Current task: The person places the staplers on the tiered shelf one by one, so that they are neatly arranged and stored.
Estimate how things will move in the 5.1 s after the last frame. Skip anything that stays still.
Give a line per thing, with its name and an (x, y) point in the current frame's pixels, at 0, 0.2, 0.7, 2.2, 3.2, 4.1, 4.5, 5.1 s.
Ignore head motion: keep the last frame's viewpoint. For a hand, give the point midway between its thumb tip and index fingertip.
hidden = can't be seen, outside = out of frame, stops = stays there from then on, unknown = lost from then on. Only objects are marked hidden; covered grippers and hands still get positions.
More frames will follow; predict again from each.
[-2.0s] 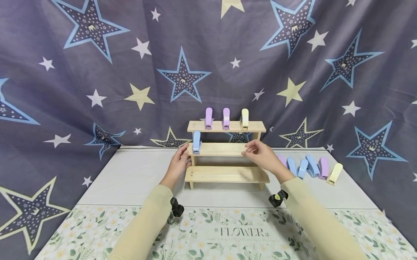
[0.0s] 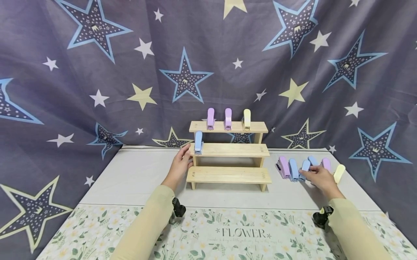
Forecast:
light blue stapler: (304, 170) (304, 170) (305, 169) (263, 149) (222, 145) (218, 143) stops
right hand: (300, 170) (299, 170) (299, 170) (260, 149) (218, 145) (213, 142) (215, 142) (238, 145)

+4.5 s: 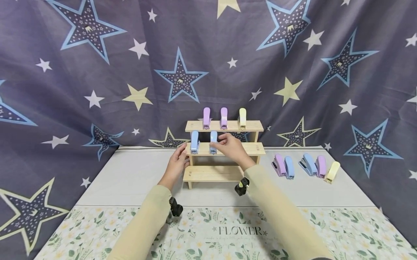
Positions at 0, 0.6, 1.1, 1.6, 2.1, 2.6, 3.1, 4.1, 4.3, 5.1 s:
light blue stapler: (289, 168) (289, 168) (289, 168) (289, 168) (288, 167) (288, 167) (289, 165) (272, 148) (264, 146) (235, 143)
right hand: (211, 141) (234, 144) (265, 149) (284, 156) (286, 163) (284, 165) (285, 163) (268, 147) (259, 145) (231, 143)

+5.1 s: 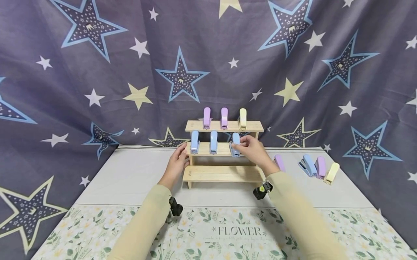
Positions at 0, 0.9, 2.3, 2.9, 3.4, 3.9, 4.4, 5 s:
purple stapler: (280, 162) (280, 162) (280, 162) (280, 162) (278, 166) (278, 166) (279, 164) (282, 152)
right hand: (231, 143) (227, 140) (263, 151) (277, 160) (275, 165) (274, 165) (275, 163) (277, 152)

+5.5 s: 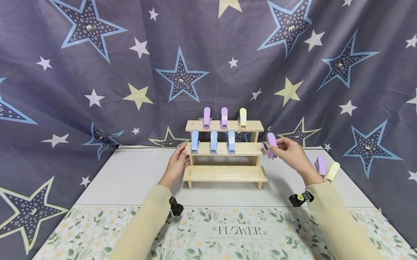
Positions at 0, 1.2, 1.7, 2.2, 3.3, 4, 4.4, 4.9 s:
purple stapler: (271, 145) (252, 142) stops
right hand: (267, 146) (247, 142) (247, 141) (255, 141) (322, 159) (331, 170) stops

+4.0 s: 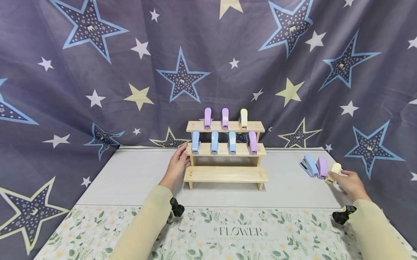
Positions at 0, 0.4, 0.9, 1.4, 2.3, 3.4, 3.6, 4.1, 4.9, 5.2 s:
pale yellow stapler: (334, 172) (334, 172) (335, 173) (333, 165) (289, 165) (219, 169) (212, 169) (205, 167) stops
right hand: (332, 171) (330, 172) (331, 172) (329, 165) (284, 164) (215, 170) (208, 169) (201, 167) (201, 166) (209, 170)

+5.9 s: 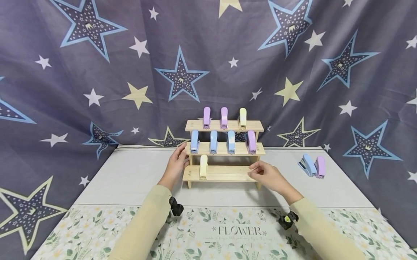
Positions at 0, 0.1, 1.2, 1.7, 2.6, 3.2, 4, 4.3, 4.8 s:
purple stapler: (321, 166) (321, 166) (320, 166) (320, 165) (323, 165) (317, 160) (276, 167) (257, 170) (233, 171)
right hand: (244, 170) (250, 170) (319, 165) (317, 166) (319, 165) (312, 159) (272, 168) (253, 170) (229, 171)

